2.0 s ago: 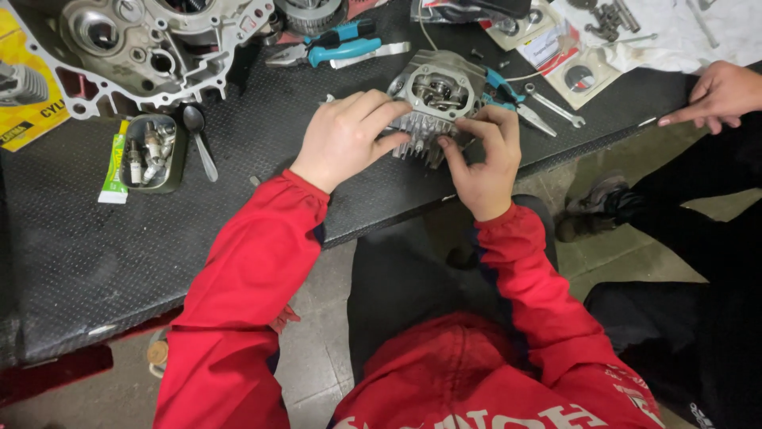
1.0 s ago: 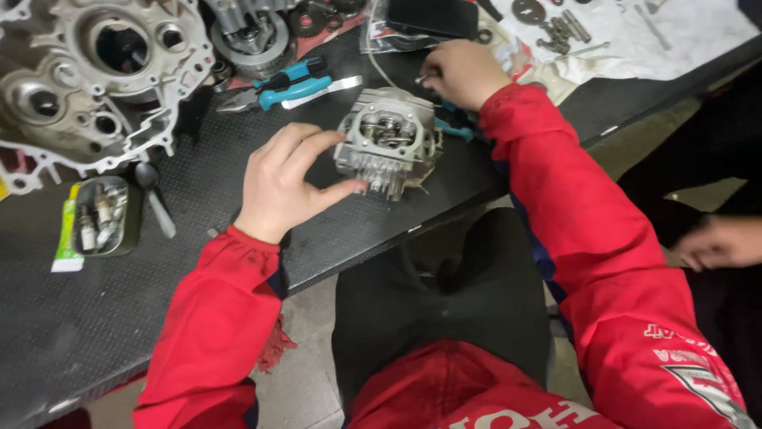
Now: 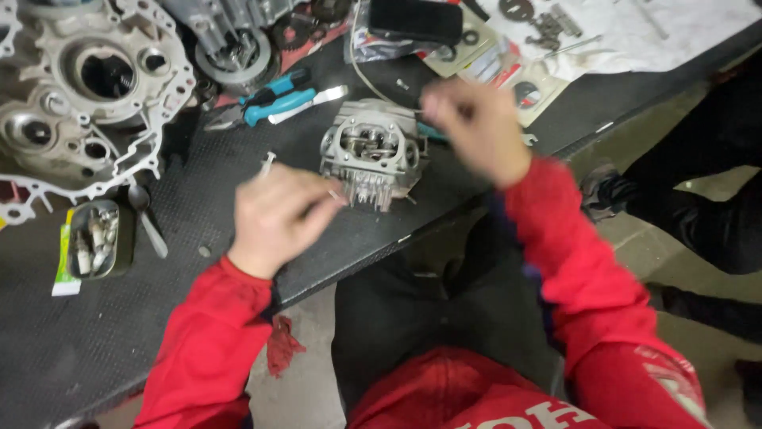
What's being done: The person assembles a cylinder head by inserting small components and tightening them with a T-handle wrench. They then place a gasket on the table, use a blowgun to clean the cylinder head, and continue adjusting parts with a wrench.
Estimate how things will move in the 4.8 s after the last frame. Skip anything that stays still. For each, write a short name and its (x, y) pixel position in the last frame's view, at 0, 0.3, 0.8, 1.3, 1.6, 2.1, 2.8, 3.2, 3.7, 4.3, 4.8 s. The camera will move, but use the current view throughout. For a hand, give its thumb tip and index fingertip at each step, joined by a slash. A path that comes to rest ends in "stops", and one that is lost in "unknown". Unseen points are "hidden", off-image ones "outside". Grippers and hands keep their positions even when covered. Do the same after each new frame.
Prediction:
small steel bolt: (337, 197) (343, 185) (350, 167) (354, 166) (355, 165) (358, 163) hidden hidden hidden hidden hidden
small steel bolt: (402, 85) (407, 76) (428, 155) (385, 184) (383, 181) hidden hidden hidden hidden hidden hidden
left hand: (346, 201)/(333, 197) (340, 193)/(322, 188) (343, 181)/(321, 181) (339, 179)/(328, 175) (338, 177)/(328, 173) (337, 179)/(334, 174) (333, 182)/(332, 177) (333, 182)/(331, 179) (336, 182)/(335, 178) (338, 178)/(333, 175) (375, 194)/(370, 183)
right hand: (423, 120)/(421, 107) (408, 83)/(408, 69) (436, 149)/(438, 141) (396, 194)/(387, 188) (389, 183)/(391, 178) (392, 187)/(385, 180) (389, 187)/(388, 178) (390, 188)/(388, 182) (392, 189)/(396, 187) (389, 189)/(391, 182) (385, 195)/(410, 120)

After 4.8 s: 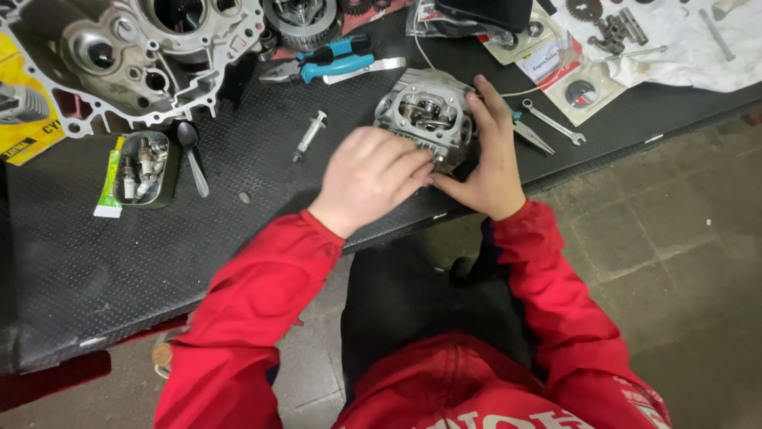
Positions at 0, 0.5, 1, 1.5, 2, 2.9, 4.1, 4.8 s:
left hand: (424, 164)/(424, 150) (435, 160)/(428, 158) (434, 160)/(427, 158) (437, 162)/(433, 161) (438, 171)/(440, 167) (438, 169)/(446, 160) (380, 142)/(381, 134) (419, 159)/(394, 93)
right hand: (427, 170)/(470, 94) (429, 166)/(459, 95) (421, 162)/(458, 96) (421, 152)/(465, 95) (419, 157)/(466, 96) (421, 157)/(466, 98) (436, 171)/(428, 155) (438, 156)/(471, 96)

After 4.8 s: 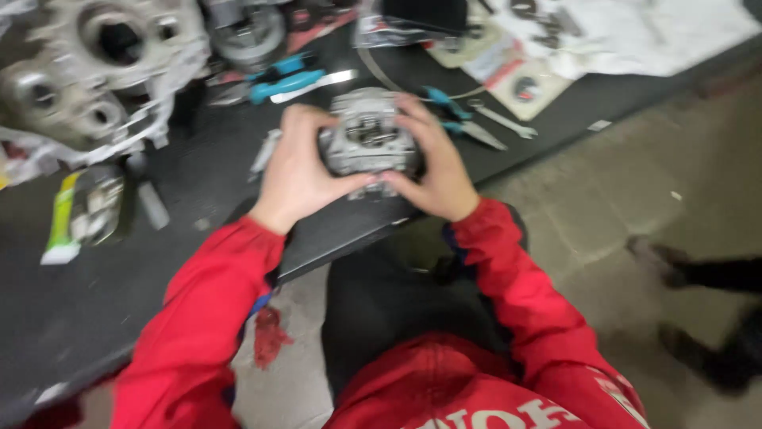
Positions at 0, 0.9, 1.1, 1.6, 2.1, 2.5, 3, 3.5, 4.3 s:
finned aluminium cylinder head: (370, 139) (365, 148) (365, 148) (373, 145) (381, 145) (384, 143) (388, 145) stops
T-handle socket wrench with black grip: hidden (704, 103) (423, 218) (349, 248) (354, 242) (339, 238) (329, 235) (332, 234) (352, 233)
left hand: (369, 180)/(332, 122) (399, 248)/(375, 220) (411, 286)/(399, 237) (337, 304)/(344, 290) (334, 292)/(342, 280) (318, 290)/(329, 278) (288, 278)/(303, 274) (290, 279)/(308, 274) (371, 293)/(347, 270)
right hand: (387, 176)/(404, 116) (684, 134)/(635, 134) (410, 283)/(396, 270) (380, 185)/(365, 123) (377, 182)/(375, 130) (379, 182)/(377, 130) stops

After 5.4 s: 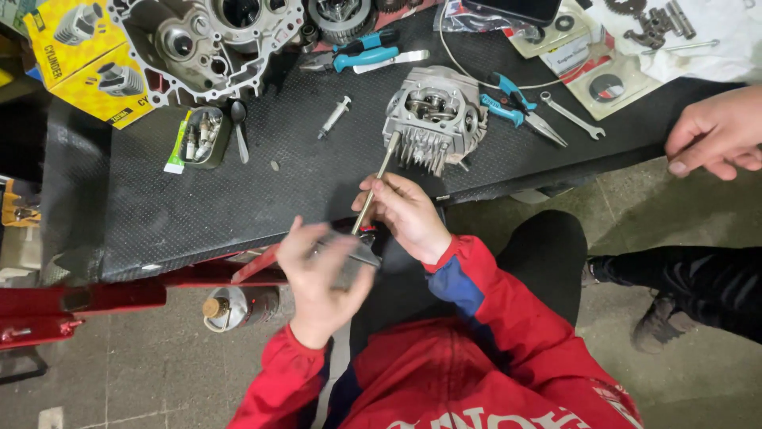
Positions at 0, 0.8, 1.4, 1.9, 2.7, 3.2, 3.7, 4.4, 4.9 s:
T-handle socket wrench with black grip: (373, 193) (377, 185) (372, 178) (367, 181) (407, 207) (415, 206) (421, 204) (417, 199) (421, 205)
left hand: (359, 260)/(353, 235) (369, 252)/(353, 220) (339, 231)/(352, 201) (350, 236)/(329, 215) (377, 268)/(383, 249) (386, 263)/(395, 246) (413, 270)/(399, 228) (413, 274)/(410, 239) (401, 272)/(408, 247)
right hand: (380, 183)/(364, 188) (386, 170)/(372, 170) (381, 168)/(367, 163) (382, 167)/(369, 161) (416, 195)/(405, 188) (427, 191)/(414, 183) (427, 197)/(411, 196) stops

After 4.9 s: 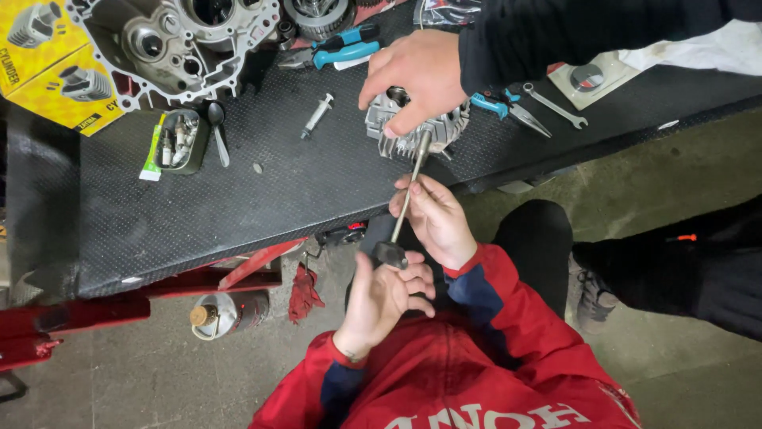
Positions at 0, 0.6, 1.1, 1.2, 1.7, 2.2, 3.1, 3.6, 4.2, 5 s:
T-handle socket wrench with black grip: (407, 197) (408, 195) (407, 194) (408, 195) (410, 194) (409, 192) (408, 192) (390, 195) (368, 183) (380, 194)
left hand: (389, 264)/(396, 239) (407, 274)/(375, 222) (388, 257)/(387, 227) (378, 265)/(402, 252) (377, 244)/(428, 230) (399, 247)/(393, 209) (419, 253)/(394, 250) (399, 258)/(380, 254) (317, 205)/(338, 227) (378, 243)/(373, 251)
right hand: (416, 186)/(398, 185) (418, 182)/(402, 182) (420, 180)/(403, 180) (419, 181)/(402, 181) (419, 179)/(407, 179) (421, 178)/(404, 177) (418, 171)/(403, 170) (402, 172)/(391, 172) (377, 157)/(370, 159) (389, 176)/(380, 176)

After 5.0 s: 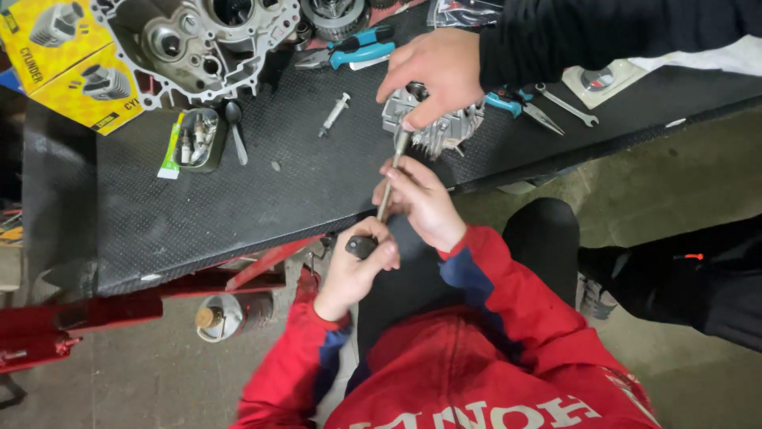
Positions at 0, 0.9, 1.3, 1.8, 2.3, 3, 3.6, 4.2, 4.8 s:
T-handle socket wrench with black grip: (387, 191) (419, 185) (417, 187) (417, 183) (372, 175) (375, 172) (371, 179) (289, 126) (302, 116)
left hand: (388, 239)/(383, 247) (400, 217)/(406, 222) (411, 209)/(402, 242) (429, 231)/(404, 248) (326, 189)/(335, 219) (359, 192)/(348, 214) (330, 201)/(335, 227) (331, 162)/(312, 145) (408, 143)/(392, 42)
right hand: (395, 174)/(386, 173) (431, 159)/(417, 156) (428, 162)/(415, 159) (427, 160)/(415, 158) (382, 148)/(374, 152) (389, 142)/(377, 147) (387, 151)/(375, 157) (490, 256)/(491, 245) (475, 262)/(480, 245)

